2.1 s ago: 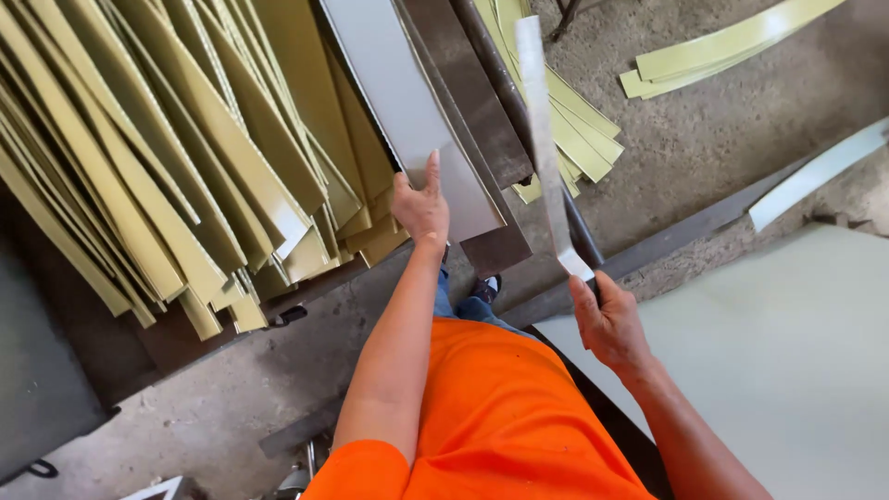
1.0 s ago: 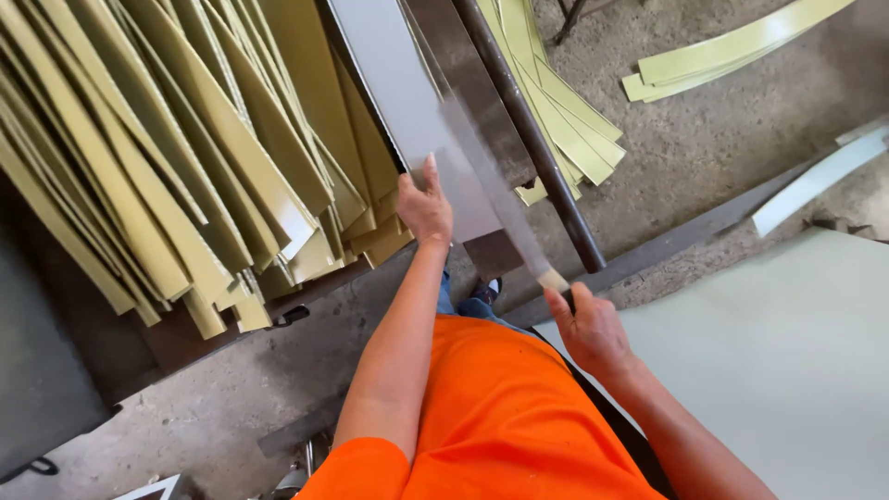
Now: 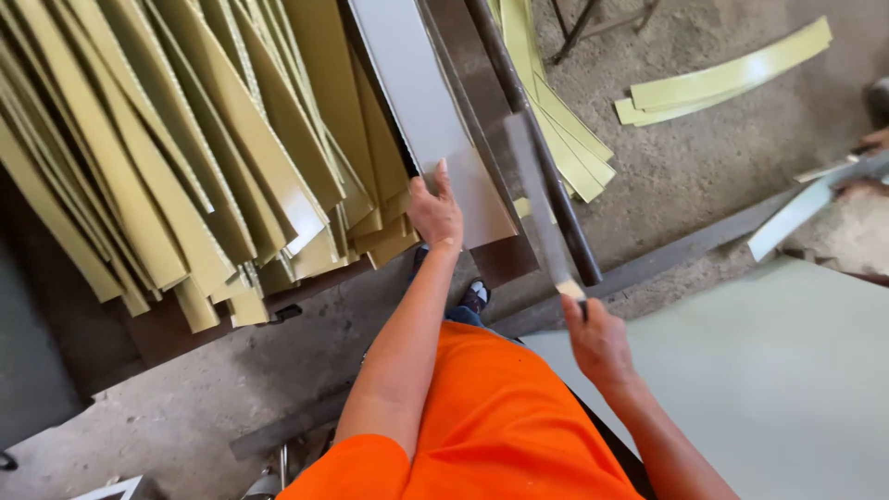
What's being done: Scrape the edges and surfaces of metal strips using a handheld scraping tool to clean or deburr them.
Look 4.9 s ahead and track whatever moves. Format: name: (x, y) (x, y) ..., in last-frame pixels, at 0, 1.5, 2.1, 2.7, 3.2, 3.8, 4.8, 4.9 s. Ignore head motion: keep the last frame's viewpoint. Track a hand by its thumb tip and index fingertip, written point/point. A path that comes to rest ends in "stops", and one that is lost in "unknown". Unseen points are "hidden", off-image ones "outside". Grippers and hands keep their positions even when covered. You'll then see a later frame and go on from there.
long flat metal tool with black handle: (542, 215) (528, 121) (537, 140) (555, 129) (496, 192) (522, 174) (537, 132) (500, 188)
long grey metal strip: (421, 97) (415, 90) (416, 101) (412, 92) (406, 84) (419, 116) (426, 120) (428, 123)
left hand: (442, 163)/(430, 183) (454, 163)/(436, 180) (455, 164)/(428, 180) (456, 186)/(399, 104) (458, 191)/(405, 109) (476, 246)/(427, 159) (454, 189)/(405, 96) (455, 192)/(404, 101)
right hand: (568, 301)/(585, 320) (537, 248)/(555, 257) (554, 257)/(559, 269) (543, 265)/(563, 283) (519, 270)/(542, 285) (530, 267)/(553, 288) (523, 245)/(545, 268) (522, 259)/(545, 275)

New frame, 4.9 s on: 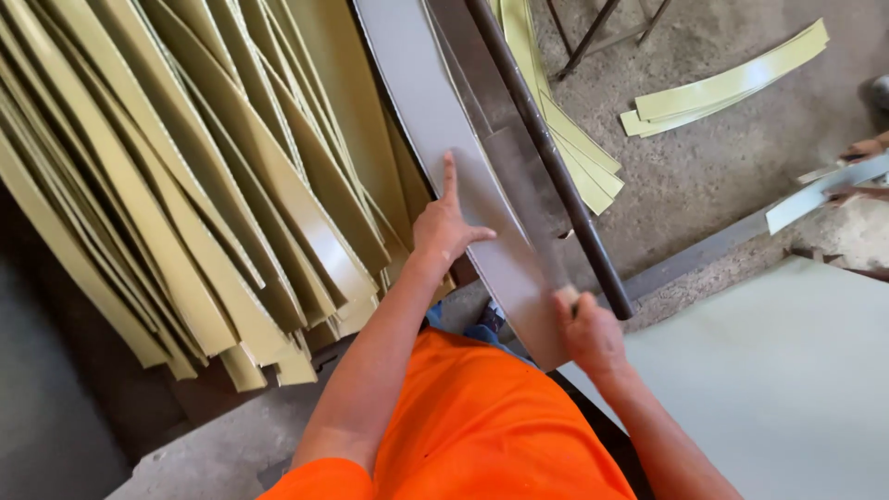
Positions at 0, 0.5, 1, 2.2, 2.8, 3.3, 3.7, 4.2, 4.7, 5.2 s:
long flat metal tool with black handle: (533, 229) (579, 160) (573, 166) (505, 180) (590, 118) (583, 128) (529, 163) (497, 155) (500, 142) (490, 111)
long grey metal strip: (465, 174) (479, 196) (492, 213) (490, 230) (497, 236) (496, 244) (499, 246) (493, 232) (494, 227) (495, 235)
left hand: (494, 239)/(441, 152) (484, 212)/(421, 131) (484, 212)/(425, 133) (471, 191)/(420, 101) (471, 192)/(422, 102) (471, 193)/(420, 103) (479, 214)/(426, 128) (455, 173)/(415, 64) (457, 168)/(413, 62) (451, 150)/(417, 54)
right hand: (559, 300)/(582, 314) (580, 289)/(600, 310) (560, 274)/(583, 292) (534, 257)/(557, 272) (566, 256)/(587, 277) (568, 267)/(587, 286) (545, 270)/(567, 287) (525, 234)/(547, 246) (526, 225)/(549, 239) (511, 213)/(531, 231)

